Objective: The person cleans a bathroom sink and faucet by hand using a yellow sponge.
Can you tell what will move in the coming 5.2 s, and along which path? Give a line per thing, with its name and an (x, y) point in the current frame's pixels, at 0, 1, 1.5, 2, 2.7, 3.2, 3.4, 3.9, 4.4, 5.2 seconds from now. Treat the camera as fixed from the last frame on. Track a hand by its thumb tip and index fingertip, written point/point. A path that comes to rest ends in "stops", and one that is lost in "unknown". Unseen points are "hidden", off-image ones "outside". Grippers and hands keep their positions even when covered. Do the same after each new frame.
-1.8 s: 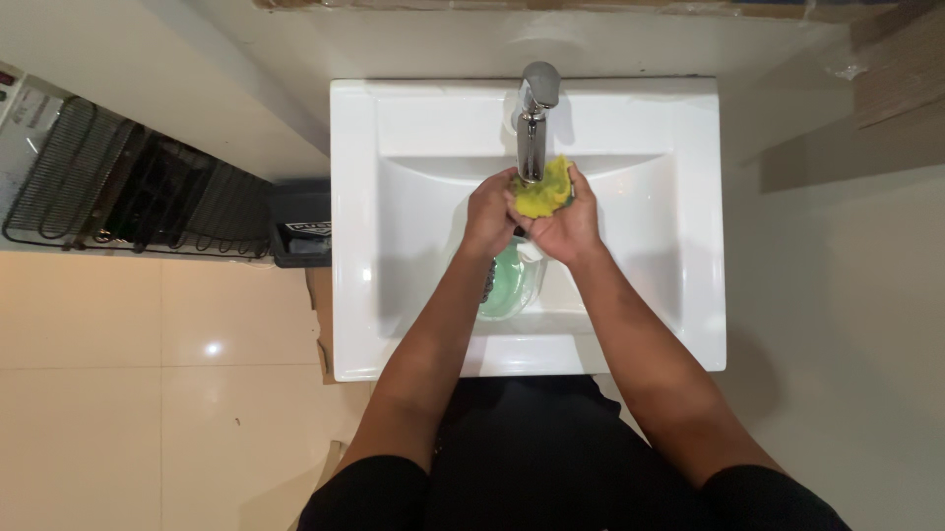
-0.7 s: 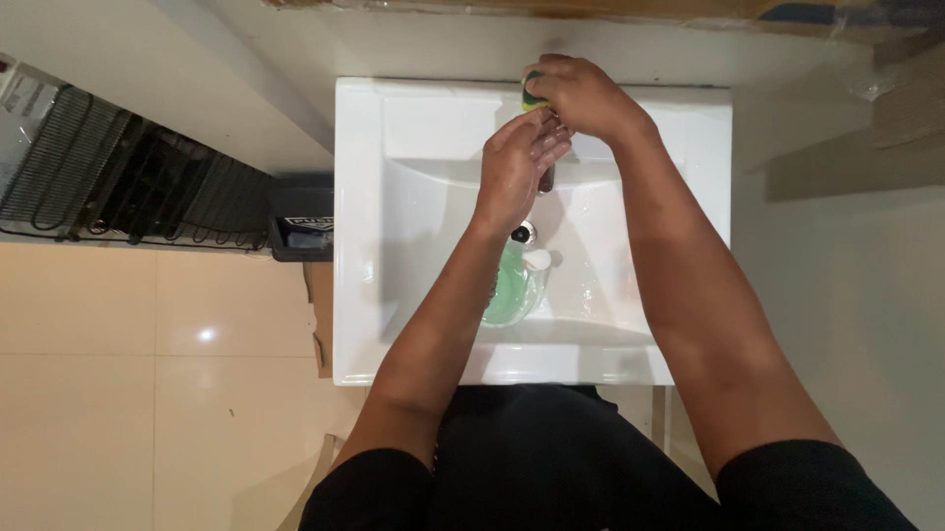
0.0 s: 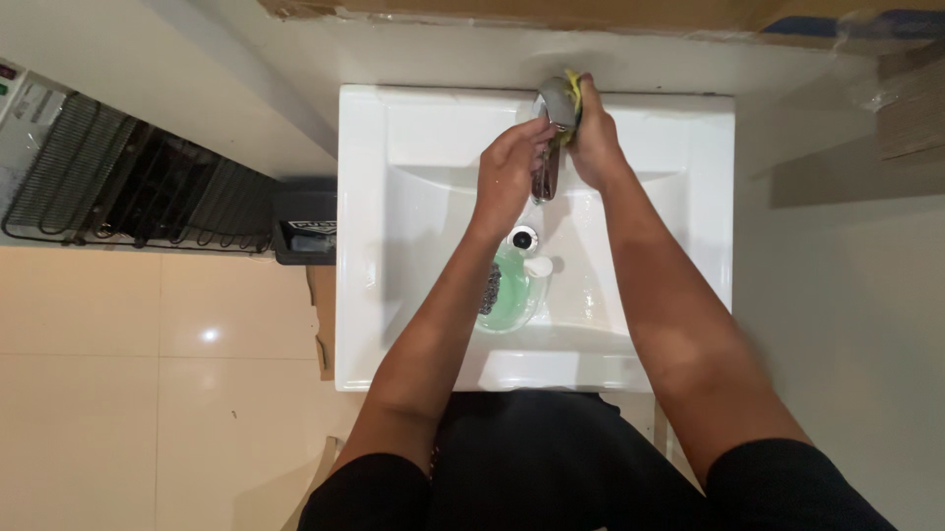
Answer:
yellow and green sponge: (571, 106) (549, 209) (544, 213) (523, 213) (553, 159) (549, 189) (555, 205) (617, 162) (547, 111) (578, 97)
left hand: (529, 142)/(544, 121) (516, 188)/(516, 168) (501, 206)/(505, 193) (489, 206)/(489, 190) (506, 164)/(550, 153) (501, 174)/(529, 184) (521, 181)/(541, 193) (534, 175)/(543, 183) (555, 165)/(537, 131) (551, 168)/(543, 132)
right hand: (589, 78)/(558, 90) (577, 186)/(543, 178) (572, 185)/(525, 193) (539, 180)/(506, 193) (540, 157)/(578, 136) (572, 153)/(530, 174) (572, 179)/(541, 187) (655, 136)/(606, 137) (541, 96)/(535, 88) (590, 83)/(564, 88)

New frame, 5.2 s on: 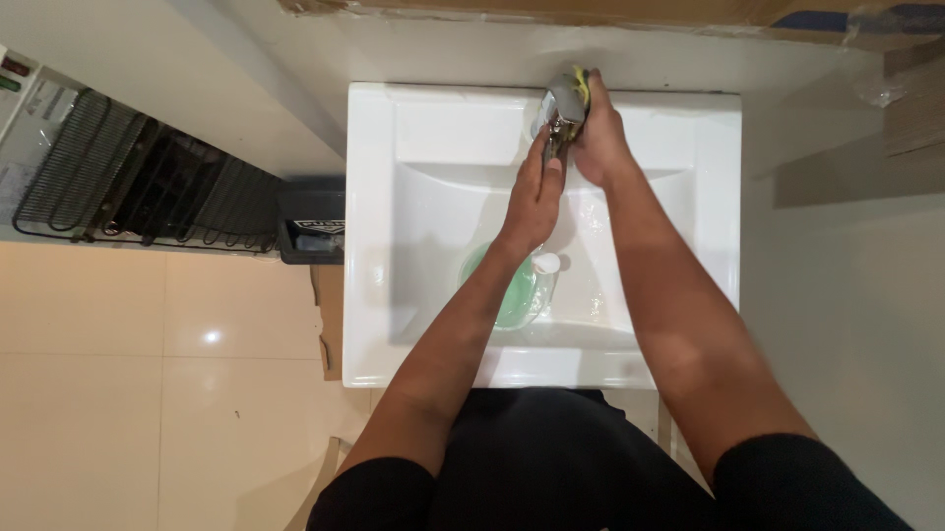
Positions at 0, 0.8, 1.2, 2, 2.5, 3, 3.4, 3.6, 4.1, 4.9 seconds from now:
yellow and green sponge: (580, 91) (577, 192) (548, 222) (537, 217) (538, 192) (560, 173) (565, 192) (549, 214) (553, 151) (546, 125)
left hand: (553, 161)/(546, 126) (565, 144)/(578, 137) (554, 146)/(566, 134) (527, 195)/(544, 194) (530, 173)/(551, 176) (537, 139)/(551, 165) (535, 158)/(564, 179) (520, 182)/(554, 189) (550, 161)/(537, 135) (522, 118)/(543, 101)
right hand: (593, 78)/(567, 83) (581, 172)/(547, 164) (564, 193)/(530, 191) (559, 185)/(535, 189) (621, 184)/(584, 186) (592, 171)/(567, 173) (595, 163)/(562, 168) (598, 167)/(561, 173) (604, 155)/(564, 158) (599, 154)/(539, 158)

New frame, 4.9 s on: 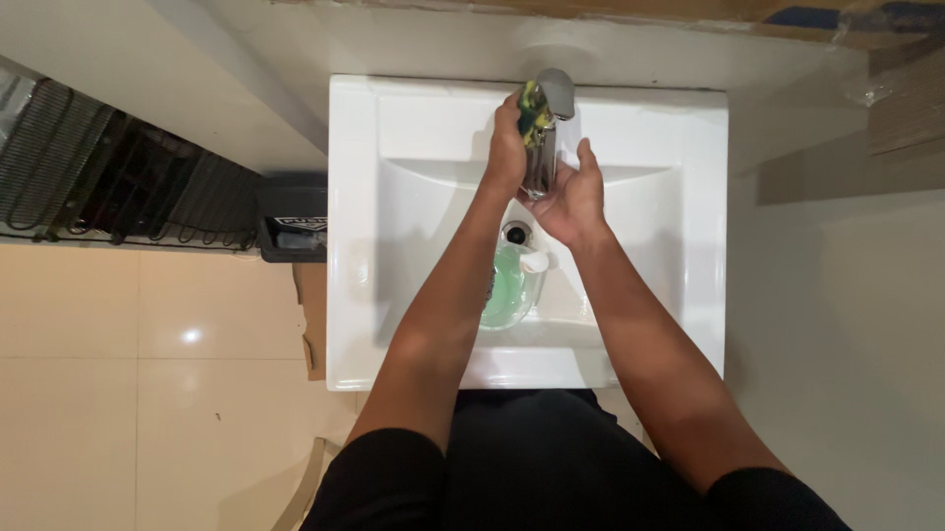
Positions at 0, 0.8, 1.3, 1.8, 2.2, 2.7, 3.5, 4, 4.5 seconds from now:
yellow and green sponge: (533, 112) (562, 77) (542, 78) (526, 140) (511, 193) (527, 208) (520, 143) (538, 86) (564, 103)
left hand: (509, 105)/(530, 88) (545, 86)/(559, 55) (522, 68)/(548, 56) (508, 134)/(519, 116) (491, 178)/(516, 180) (522, 177)/(532, 199) (535, 149)/(536, 141) (523, 88)/(534, 92) (549, 118)/(573, 98)
right hand: (586, 141)/(526, 145) (556, 168)/(550, 188) (564, 155)/(539, 165) (538, 181)/(526, 182) (548, 190)/(544, 207) (579, 169)/(563, 179) (584, 155)/(562, 163) (586, 153)/(561, 162) (588, 146)/(551, 157)

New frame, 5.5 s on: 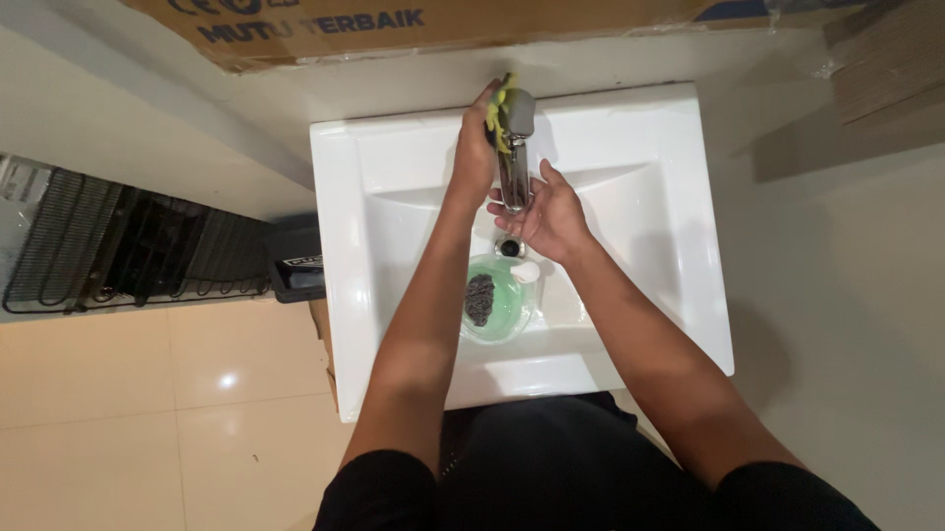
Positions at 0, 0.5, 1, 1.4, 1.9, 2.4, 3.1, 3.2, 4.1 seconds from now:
yellow and green sponge: (499, 114) (482, 169) (509, 230) (523, 228) (524, 224) (498, 175) (498, 123) (494, 127) (496, 185)
left hand: (478, 107)/(498, 83) (450, 162)/(484, 141) (494, 208)/(515, 209) (532, 205)/(530, 215) (521, 201)/(520, 208) (505, 188)/(501, 174) (492, 124)/(495, 105) (484, 121)/(493, 113) (493, 198)/(492, 174)
right hand: (545, 161)/(502, 179) (547, 175)/(505, 194) (574, 183)/(537, 206) (585, 189)/(551, 206) (589, 189)/(556, 205) (587, 189)/(555, 205) (569, 170)/(535, 188) (569, 168)/(534, 186) (562, 176)/(527, 192)

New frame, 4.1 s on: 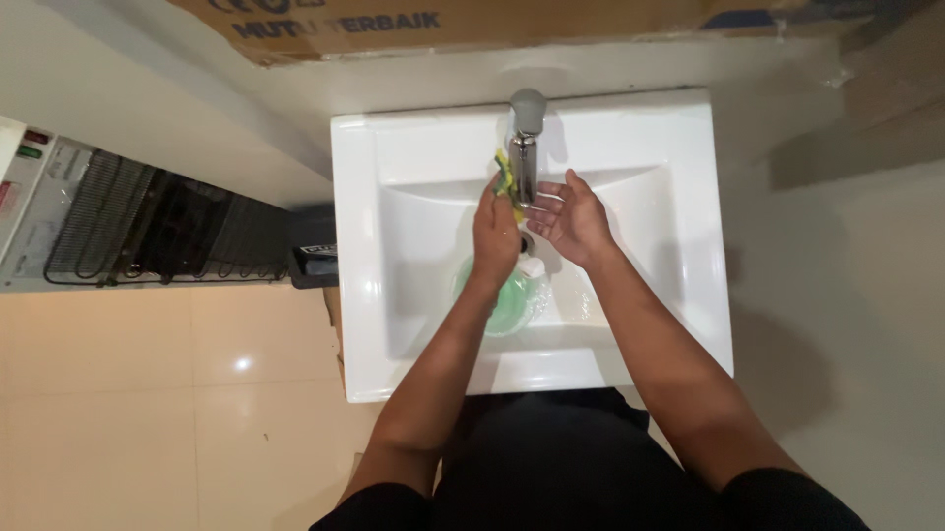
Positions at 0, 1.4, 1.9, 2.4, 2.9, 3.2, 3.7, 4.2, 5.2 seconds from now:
yellow and green sponge: (506, 180) (569, 185) (537, 167) (547, 172) (530, 215) (523, 221) (560, 203) (537, 169) (549, 212)
left hand: (502, 193)/(503, 170) (505, 188)/(524, 184) (518, 176)/(533, 179) (502, 162)/(517, 176) (493, 196)/(503, 200) (485, 195)/(505, 195) (506, 185)/(521, 195) (513, 179)/(533, 178) (494, 187)/(514, 192)
right hand: (572, 173)/(538, 188) (592, 184)/(582, 170) (520, 187)/(523, 176) (562, 153)/(543, 149) (556, 183)/(521, 193) (539, 193)/(516, 200) (576, 181)/(538, 188) (516, 185)/(515, 156) (579, 176)/(534, 182)

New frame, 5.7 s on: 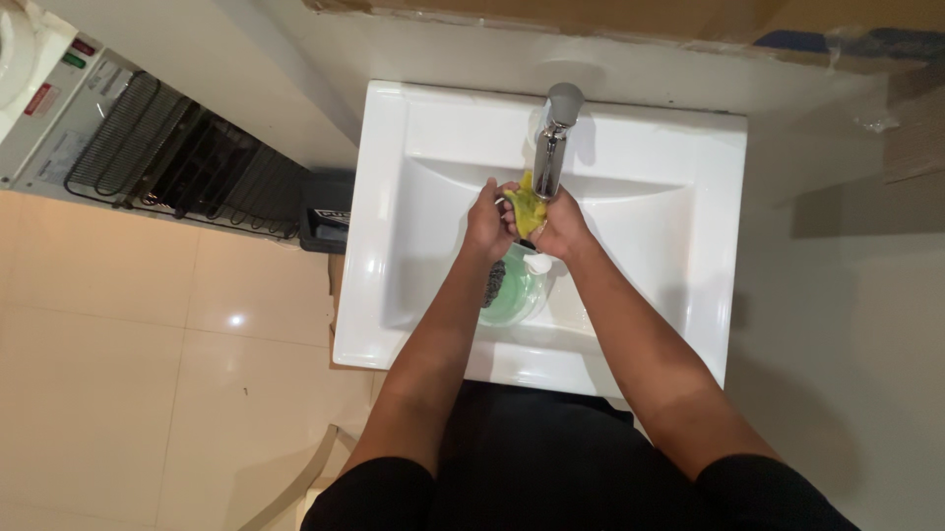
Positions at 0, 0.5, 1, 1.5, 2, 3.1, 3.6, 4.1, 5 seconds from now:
yellow and green sponge: (526, 207) (586, 182) (537, 117) (556, 92) (568, 133) (527, 219) (562, 225) (561, 253) (599, 131)
left hand: (491, 181)/(513, 188) (537, 186)/(542, 189) (546, 141)/(542, 136) (558, 124)/(557, 120) (548, 144)/(540, 116) (492, 196)/(518, 199) (534, 199)/(551, 205) (535, 188)/(538, 199) (507, 182)/(523, 179)
right hand: (538, 179)/(513, 189) (615, 166)/(587, 156) (540, 93)/(524, 95) (558, 79)/(540, 77) (574, 128)/(552, 127) (554, 190)/(525, 194) (583, 194)/(542, 210) (590, 214)/(541, 234) (588, 138)/(620, 109)

